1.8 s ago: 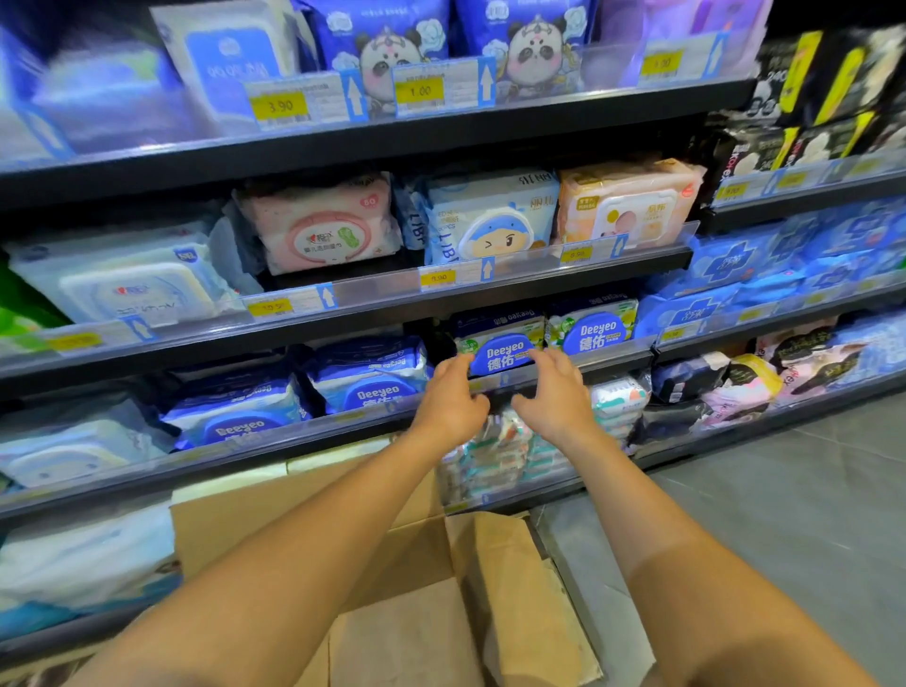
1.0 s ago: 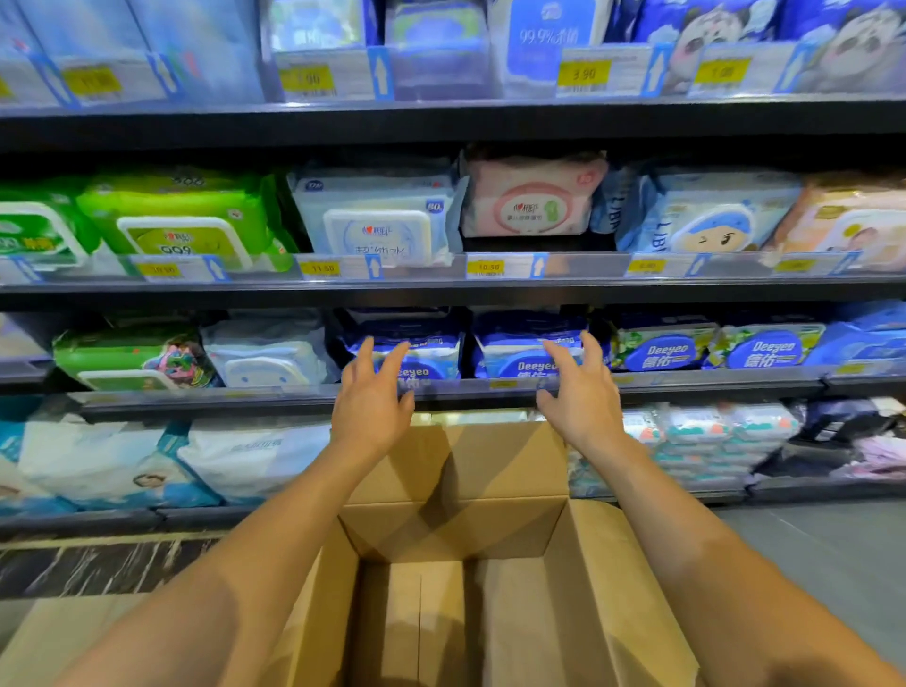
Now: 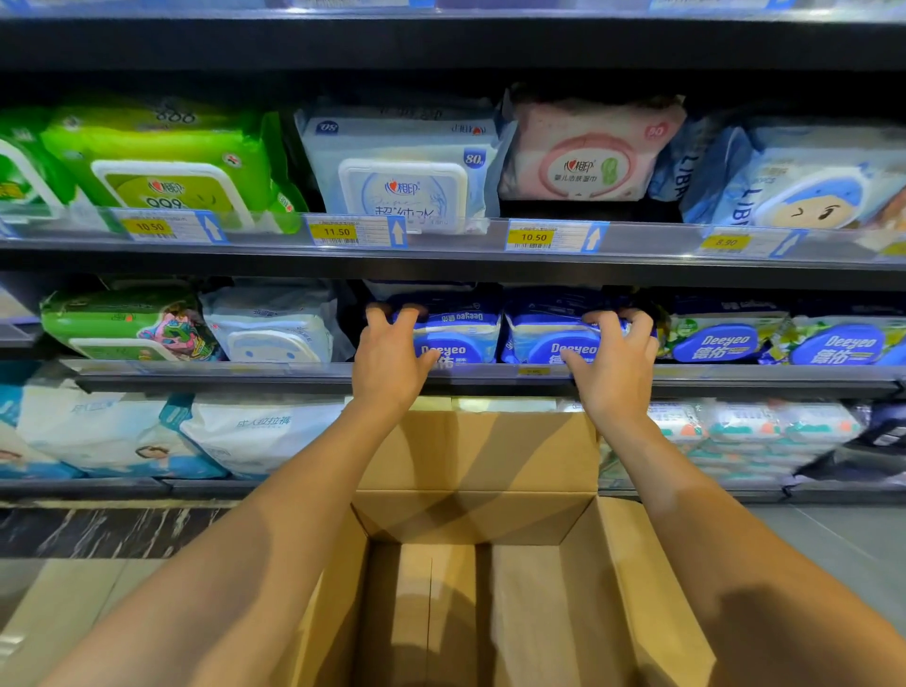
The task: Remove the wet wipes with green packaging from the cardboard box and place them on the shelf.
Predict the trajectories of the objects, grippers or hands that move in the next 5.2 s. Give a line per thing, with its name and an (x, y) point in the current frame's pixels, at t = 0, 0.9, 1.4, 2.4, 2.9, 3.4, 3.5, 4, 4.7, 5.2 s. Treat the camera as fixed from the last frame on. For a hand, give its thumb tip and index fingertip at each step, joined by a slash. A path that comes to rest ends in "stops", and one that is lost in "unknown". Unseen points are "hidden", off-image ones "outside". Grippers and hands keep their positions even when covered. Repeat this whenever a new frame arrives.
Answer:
left hand: (437, 350)/(414, 314) (422, 356)/(405, 310) (297, 384)/(290, 323) (138, 357)/(99, 319) (146, 344)/(105, 317) (147, 350)/(107, 314) (150, 359)/(105, 314) (169, 382)/(138, 304) outside outside
right hand: (567, 353)/(589, 324) (566, 366)/(585, 323) (429, 407)/(421, 343) (274, 352)/(272, 314) (268, 341)/(272, 300) (273, 344)/(275, 305) (273, 349)/(271, 304) (290, 366)/(283, 303) (718, 41)/outside outside

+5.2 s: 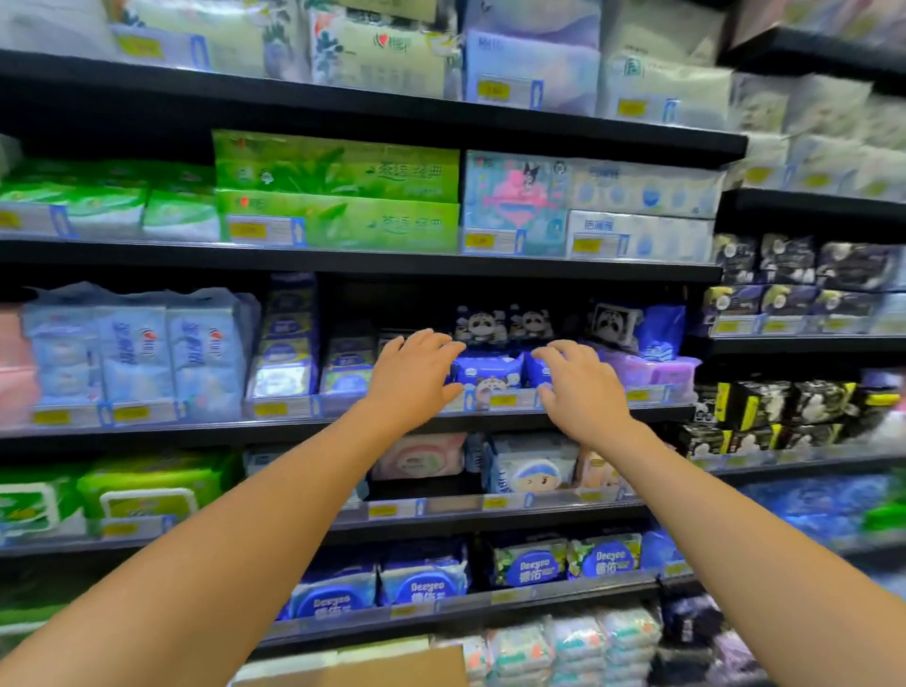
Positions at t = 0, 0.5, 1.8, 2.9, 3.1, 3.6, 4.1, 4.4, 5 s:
open brown cardboard box: (382, 671) (382, 671) (382, 671) (382, 671) (382, 671) (382, 671) (382, 671) (382, 671) outside
left hand: (462, 381)/(460, 336) (491, 375)/(488, 347) (405, 378)/(392, 351) (404, 382)/(393, 347) (400, 380)/(390, 346) (365, 396)/(361, 345) (296, 542)/(296, 467) outside/(259, 607) outside
right hand: (547, 390)/(540, 353) (564, 382)/(555, 354) (434, 375)/(439, 346) (431, 380)/(434, 346) (428, 381)/(433, 347) (421, 389)/(424, 348) (378, 518)/(382, 456) (373, 653)/(380, 575) outside

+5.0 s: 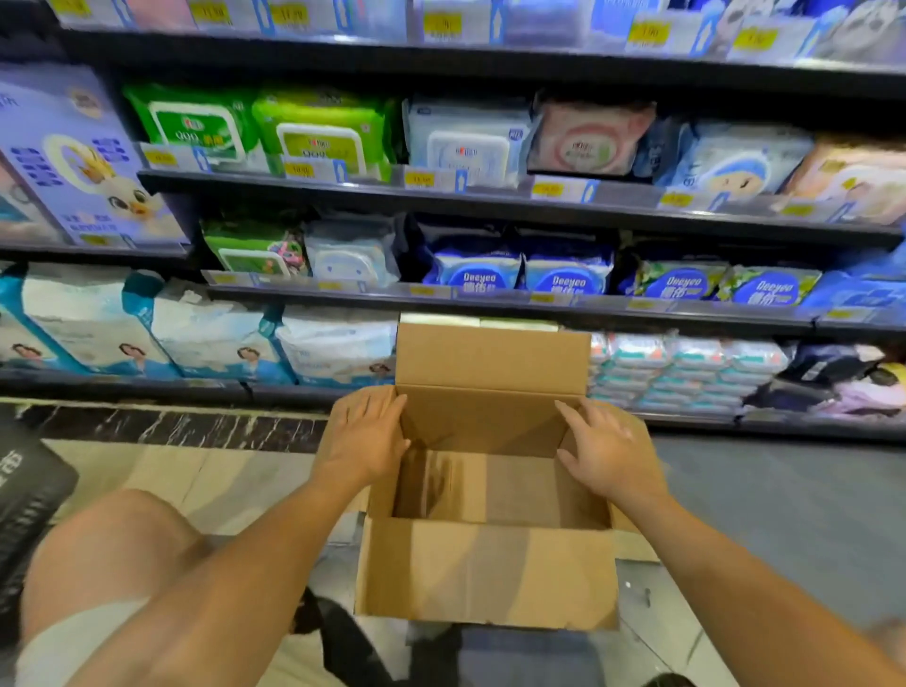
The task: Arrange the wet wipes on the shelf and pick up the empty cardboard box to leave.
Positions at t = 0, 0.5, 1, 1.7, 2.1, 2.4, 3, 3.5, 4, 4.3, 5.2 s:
open brown cardboard box: (488, 479) (488, 487) (490, 485) (560, 421) (700, 401) outside outside outside hidden hidden hidden
left hand: (411, 440)/(402, 391) (390, 459)/(373, 405) (389, 463)/(379, 399) (399, 355)/(402, 270) (529, 293)/(544, 210) (790, 236)/(811, 154) outside outside outside unknown
right hand: (560, 447)/(563, 399) (575, 473)/(610, 424) (577, 475)/(600, 414) (725, 403)/(766, 309) outside outside unknown

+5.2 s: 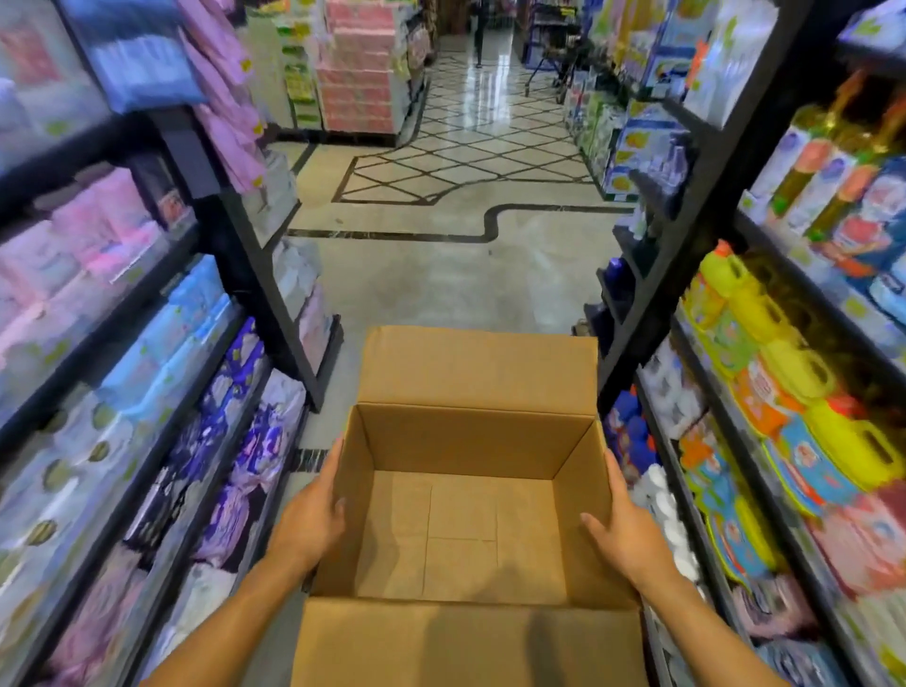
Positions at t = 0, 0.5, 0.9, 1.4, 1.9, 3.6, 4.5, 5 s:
open brown cardboard box: (476, 510) (472, 298) (468, 214) (463, 147) (409, 119) (240, 156) (250, 216) (253, 218)
left hand: (344, 502)/(335, 433) (385, 296)/(375, 254) (402, 207)/(394, 179) (414, 152)/(402, 129) (365, 130)/(350, 109) (228, 182)/(205, 179) (238, 236)/(222, 235) (244, 239)/(225, 236)
right hand: (579, 515)/(611, 446) (539, 291)/(553, 241) (522, 214)/(534, 180) (499, 144)/(505, 119) (434, 109)/(435, 90) (232, 131)/(242, 144) (260, 206)/(249, 196) (264, 208)/(251, 197)

